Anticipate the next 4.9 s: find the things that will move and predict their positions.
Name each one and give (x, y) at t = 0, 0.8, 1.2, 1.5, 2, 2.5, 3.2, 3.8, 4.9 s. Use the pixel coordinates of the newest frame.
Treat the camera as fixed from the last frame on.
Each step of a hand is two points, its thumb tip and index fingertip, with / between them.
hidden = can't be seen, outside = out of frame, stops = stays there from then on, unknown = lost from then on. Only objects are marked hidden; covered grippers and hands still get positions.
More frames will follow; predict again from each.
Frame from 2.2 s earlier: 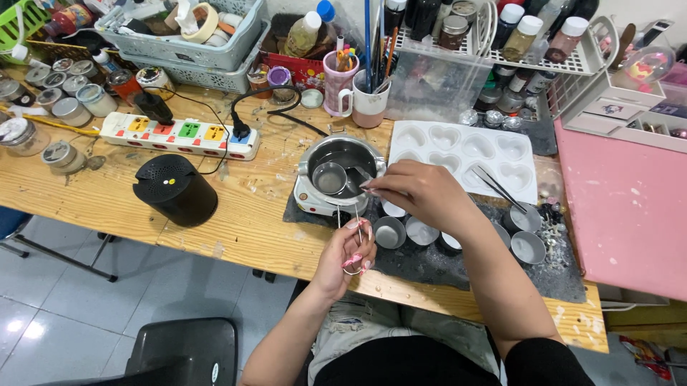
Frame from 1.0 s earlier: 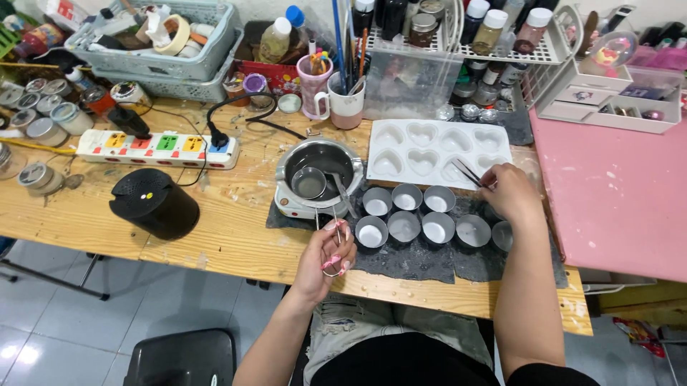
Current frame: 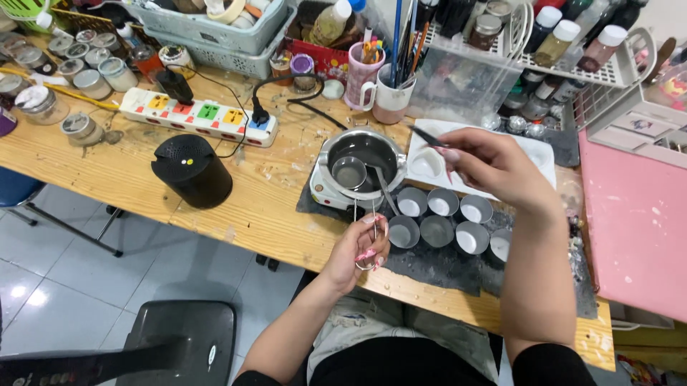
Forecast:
dark metal tweezers: (433, 139) (406, 136) (382, 153) (389, 151) (400, 161) (402, 173) (412, 189) (431, 169) (468, 149)
small metal tin cup: (349, 173) (349, 173) (349, 173) (360, 171) (366, 160) (376, 170) (380, 170) (391, 161) (413, 149)
right hand: (448, 159)/(437, 149) (400, 137)/(400, 135) (372, 156)/(374, 130) (381, 151)/(380, 132) (390, 157)/(390, 148) (408, 188)/(406, 185) (412, 199)/(409, 203) (427, 170)/(436, 172) (459, 144)/(473, 131)

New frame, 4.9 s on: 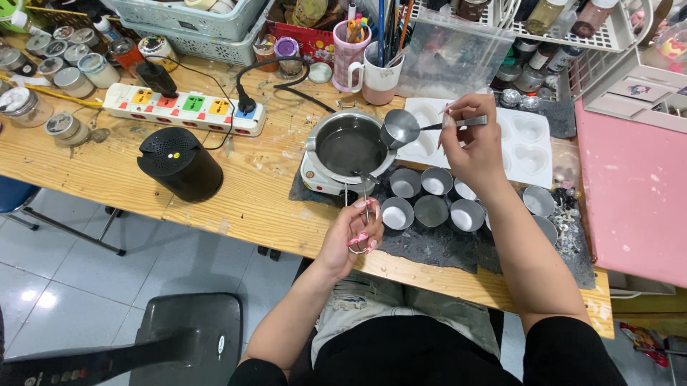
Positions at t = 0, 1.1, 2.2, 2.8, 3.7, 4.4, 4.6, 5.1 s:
dark metal tweezers: (453, 124) (559, 180) (484, 196) (514, 152) (484, 139) (491, 177) (484, 180) (479, 179)
small metal tin cup: (399, 129) (509, 192) stops
small metal tin cup: (430, 211) (430, 211) (430, 211) (441, 175) (338, 148) stops
right hand: (445, 120)/(459, 105) (553, 175)/(570, 164) (471, 194)/(477, 176) (505, 142)/(523, 133) (477, 139)/(477, 129) (488, 183)/(498, 178) (482, 188)/(493, 183) (472, 193)/(478, 176)

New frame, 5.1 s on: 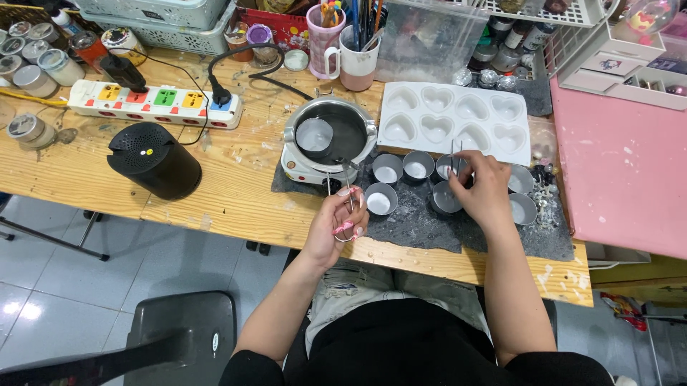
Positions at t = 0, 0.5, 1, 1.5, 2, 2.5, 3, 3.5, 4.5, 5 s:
metal spoon: (348, 172) (348, 172) (347, 139) (363, 125) (370, 131) (370, 109) (372, 104) (372, 129) (364, 122) (347, 145)
small metal tin cup: (313, 135) (313, 135) (313, 135) (313, 135) (313, 135) (313, 135) (313, 135) (313, 135) (325, 146) (327, 138)
right hand: (451, 176)/(456, 158) (397, 195)/(390, 159) (355, 131)/(355, 128) (381, 108)/(374, 111) (399, 91)/(388, 108) (422, 75)/(405, 88) (408, 95)/(401, 95) (387, 102)/(381, 113) (392, 114)/(387, 117) (360, 153)/(355, 145)

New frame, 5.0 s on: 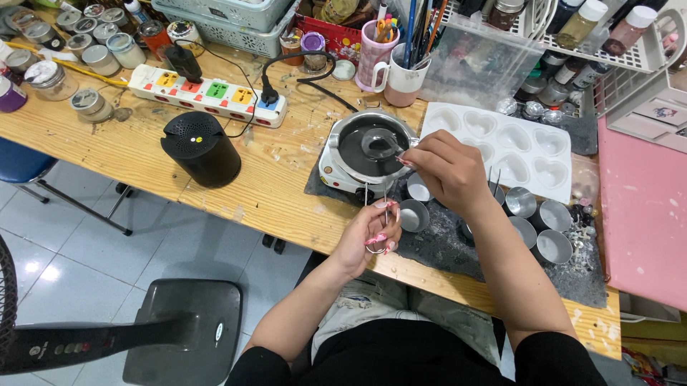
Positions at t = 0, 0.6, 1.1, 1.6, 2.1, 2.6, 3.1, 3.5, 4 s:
metal spoon: (394, 153) (384, 158) (402, 138) (413, 135) (414, 146) (417, 140) (422, 123) (399, 144) (386, 145)
small metal tin cup: (378, 144) (370, 159) (376, 150) (375, 152) (375, 145) (362, 153) (367, 154) (370, 151) (364, 153)
right hand: (409, 164)/(406, 155) (403, 169)/(399, 159) (424, 140)/(423, 136) (431, 138)/(431, 135) (439, 121)/(428, 135) (460, 117)/(447, 125) (477, 118)/(466, 116) (428, 157)/(420, 146) (406, 157)/(402, 147)

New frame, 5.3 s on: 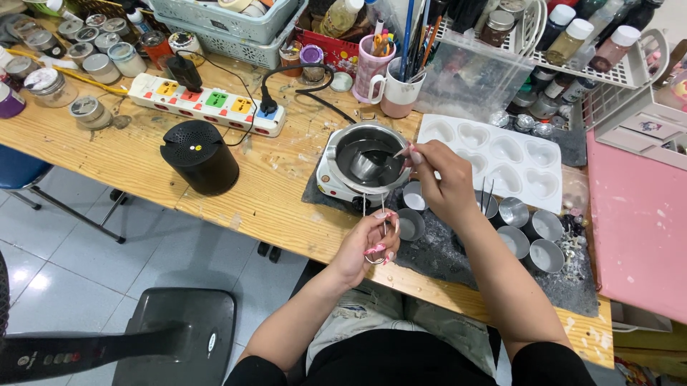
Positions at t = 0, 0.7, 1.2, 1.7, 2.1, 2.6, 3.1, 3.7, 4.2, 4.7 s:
metal spoon: (399, 154) (409, 144) (408, 145) (410, 136) (399, 155) (404, 156) (407, 151) (396, 160) (401, 153) (409, 154)
right hand: (415, 155)/(408, 151) (454, 133)/(440, 134) (435, 135)/(422, 135) (466, 131)/(448, 132) (421, 149)/(415, 148) (437, 140)/(424, 144) (444, 141)/(434, 142) (416, 162)/(411, 160) (424, 159)/(419, 157) (437, 141)/(427, 145)

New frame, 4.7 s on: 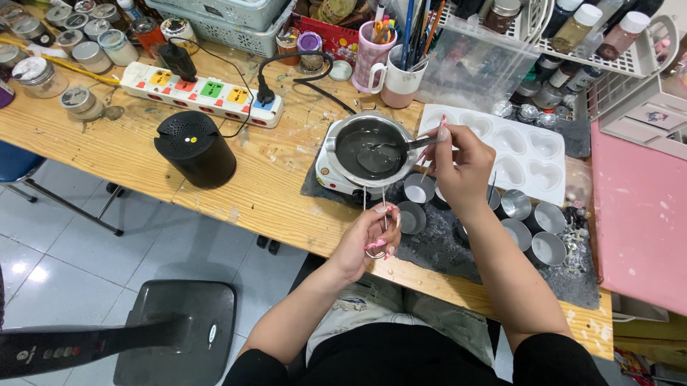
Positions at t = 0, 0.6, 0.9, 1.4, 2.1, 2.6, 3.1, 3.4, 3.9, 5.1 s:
metal spoon: (412, 145) (411, 146) (411, 142) (408, 148) (404, 149) (414, 131) (403, 147) (404, 145) (405, 139) (410, 135)
right hand: (441, 131)/(431, 136) (451, 126)/(437, 131) (467, 123)/(451, 125) (435, 137)/(424, 140) (444, 125)/(427, 134) (472, 114)/(453, 120) (428, 141)/(422, 139) (436, 129)/(423, 133) (459, 117)/(440, 125) (455, 131)/(443, 130)

